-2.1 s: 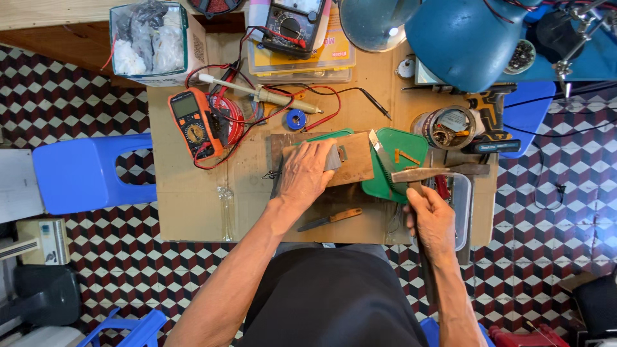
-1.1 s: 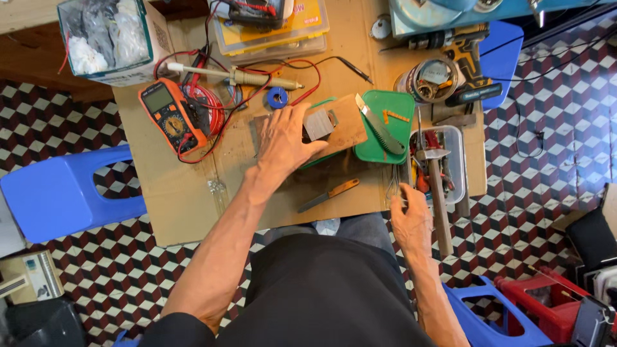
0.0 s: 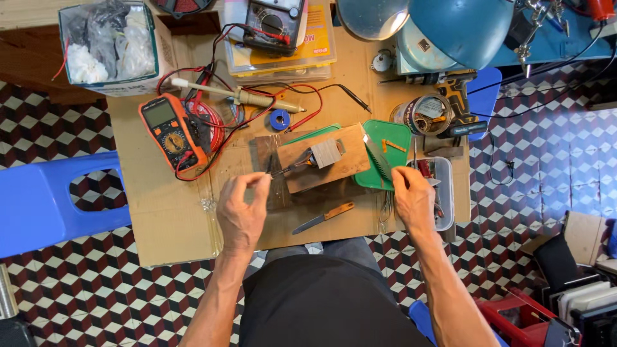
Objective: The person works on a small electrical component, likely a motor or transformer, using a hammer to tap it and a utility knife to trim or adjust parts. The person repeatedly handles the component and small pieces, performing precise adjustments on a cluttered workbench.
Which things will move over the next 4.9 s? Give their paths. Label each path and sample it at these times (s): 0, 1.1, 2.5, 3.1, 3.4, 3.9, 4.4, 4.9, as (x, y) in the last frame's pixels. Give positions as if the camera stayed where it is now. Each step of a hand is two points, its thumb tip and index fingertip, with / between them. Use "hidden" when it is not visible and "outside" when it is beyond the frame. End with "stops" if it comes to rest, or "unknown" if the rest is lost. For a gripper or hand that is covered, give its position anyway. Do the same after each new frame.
small grey transformer: (327, 152) (330, 150) (367, 142) (351, 149) (347, 151) (340, 154) stops
thin wooden shim: hidden hidden (397, 138) (365, 141) (360, 142) (348, 148) (348, 149) (347, 153)
left hand: (265, 180)/(256, 177) (328, 166)/(320, 135) (366, 165)/(357, 126) (344, 168)/(344, 133) (342, 169)/(342, 135) (336, 172)/(335, 141) (333, 175)/(332, 144) (336, 175)/(336, 141)
right hand: (395, 173)/(397, 168) (386, 177)/(388, 170) (404, 148)/(418, 138) (374, 143)/(379, 139) (371, 143)/(374, 139) (356, 147)/(357, 146) (360, 147)/(356, 142) (362, 146)/(357, 148)

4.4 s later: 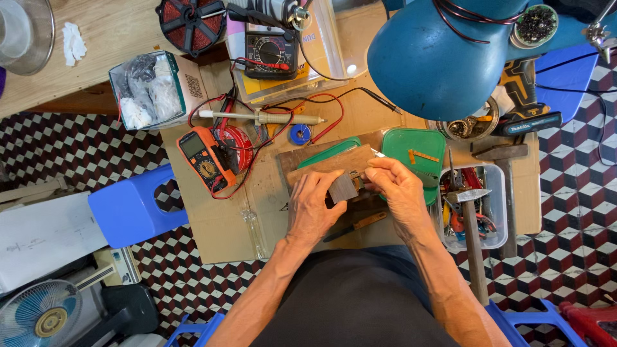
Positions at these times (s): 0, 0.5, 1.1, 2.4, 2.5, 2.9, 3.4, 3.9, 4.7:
thin wooden shim: (359, 174) (361, 176) (361, 176) (399, 162) (396, 164) (400, 161) (397, 162) (393, 161) (356, 162)
left hand: (341, 204)/(337, 172) (344, 205)/(340, 170) (344, 206)/(342, 170) (369, 189)/(358, 156) (386, 189)/(381, 157) (382, 173)/(385, 161) (378, 175)/(382, 160) (379, 174)/(378, 155) (352, 169)/(356, 163)
right hand: (372, 173)/(369, 166) (376, 169)/(373, 170) (375, 170)/(372, 170) (428, 168)/(422, 160) (427, 172)/(420, 163) (432, 164)/(416, 152) (427, 165)/(420, 140) (422, 164)/(419, 146) (415, 216)/(410, 206)

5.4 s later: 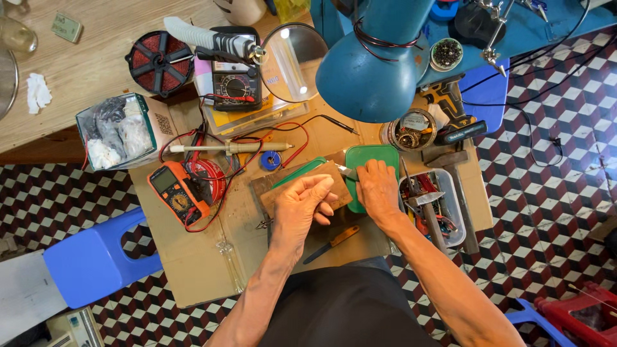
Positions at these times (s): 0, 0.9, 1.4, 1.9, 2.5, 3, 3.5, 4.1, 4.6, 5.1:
green utility knife: (355, 174) (338, 204) (344, 200) (342, 204) (354, 209) (350, 213) (347, 217) (344, 220) (345, 219) (376, 222)
thin wooden shim: hidden (331, 171) (334, 176) (332, 177) (344, 189) (340, 187) hidden hidden hidden hidden
left hand: (324, 183)/(330, 181) (330, 179)/(333, 159) (332, 178)/(339, 173) (331, 178)/(337, 176) (337, 187)/(347, 182) (336, 185)/(342, 187) (333, 184)/(338, 185) (336, 186)/(343, 188) (335, 186)/(340, 189) (336, 186)/(342, 180)
right hand: (359, 180)/(361, 175) (340, 205)/(342, 165) (344, 201)/(345, 167) (340, 199)/(340, 171) (354, 205)/(360, 173) (345, 199)/(342, 178) (342, 193)/(337, 176) (343, 200)/(343, 174) (344, 196)/(338, 177) (375, 187)/(365, 168)

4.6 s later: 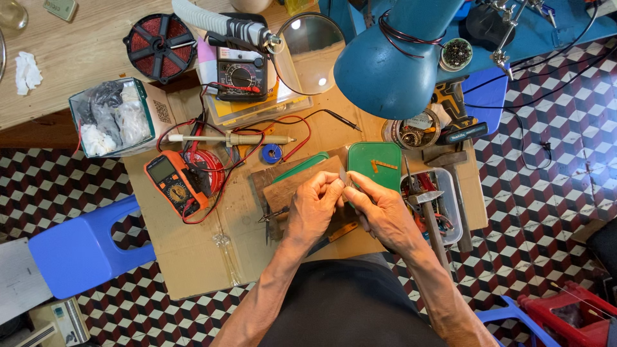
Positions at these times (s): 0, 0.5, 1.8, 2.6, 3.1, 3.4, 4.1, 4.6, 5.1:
green utility knife: (360, 213) (394, 216) (364, 217) (389, 229) (379, 225) (358, 226) (354, 220) stops
left hand: (341, 181)/(344, 184) (341, 181)/(347, 175) (342, 187)/(344, 180) (333, 187)/(339, 174) (331, 190)/(345, 194) (333, 194)/(339, 200) (330, 195)/(336, 202) stops
right hand: (351, 191)/(344, 172) (382, 183)/(372, 164) (353, 190)/(342, 179) (382, 190)/(363, 182) (370, 185)/(346, 182) (347, 206)/(351, 170) (345, 204)/(347, 172) stops

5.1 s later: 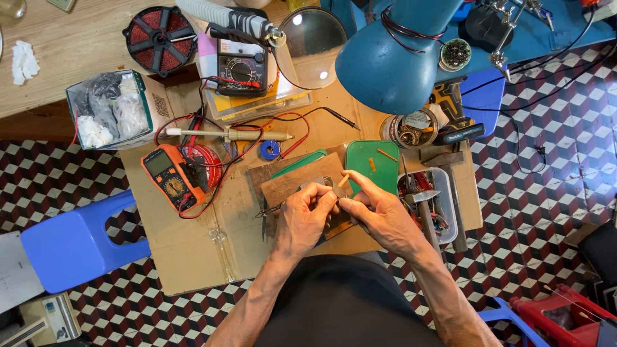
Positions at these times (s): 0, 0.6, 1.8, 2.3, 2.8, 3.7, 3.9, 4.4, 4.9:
green utility knife: (354, 217) (356, 218) (366, 233) (349, 210) (352, 203) (381, 166) stops
thin wooden shim: (342, 182) (343, 184) (342, 186) (337, 203) (342, 198) (336, 199) (347, 175) (332, 176) (330, 179)
left hand: (332, 195)/(335, 200) (336, 196)/(338, 201) (338, 183)/(346, 175) (331, 197)/(328, 172) (334, 202)/(326, 176) (329, 203)/(329, 207) (327, 194)/(312, 173) (326, 200)/(314, 172) (327, 200)/(315, 171)
right hand: (345, 203)/(346, 170) (352, 204)/(348, 178) (354, 189)/(350, 189) (344, 208)/(349, 170) (347, 202)/(346, 179) (347, 192)/(340, 194) (356, 169)/(349, 170) (341, 171)/(337, 173) (338, 174)/(336, 176)

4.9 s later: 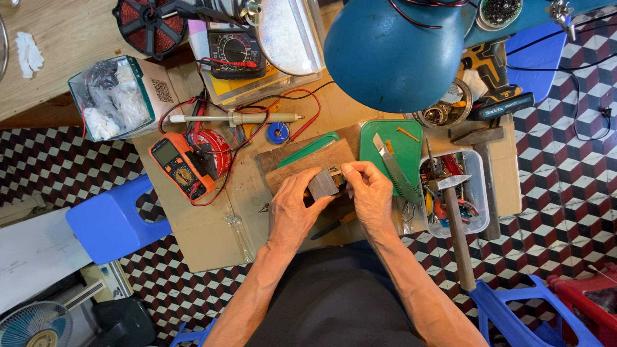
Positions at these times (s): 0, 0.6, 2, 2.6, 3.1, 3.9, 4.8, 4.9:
small grey transformer: (325, 183) (328, 184) (327, 184) (327, 183) (326, 172) (352, 144) stops
left hand: (331, 200)/(316, 168) (331, 202)/(317, 170) (332, 201)/(317, 170) (330, 202)/(316, 170) (319, 196)/(312, 162) (344, 159)/(336, 126) stops
right hand: (346, 167)/(344, 168) (349, 167)/(347, 169) (348, 165)/(348, 168) (345, 166)/(345, 170) (368, 183)/(372, 161) (341, 164)/(371, 125) (340, 164)/(363, 123) (341, 164)/(364, 124)

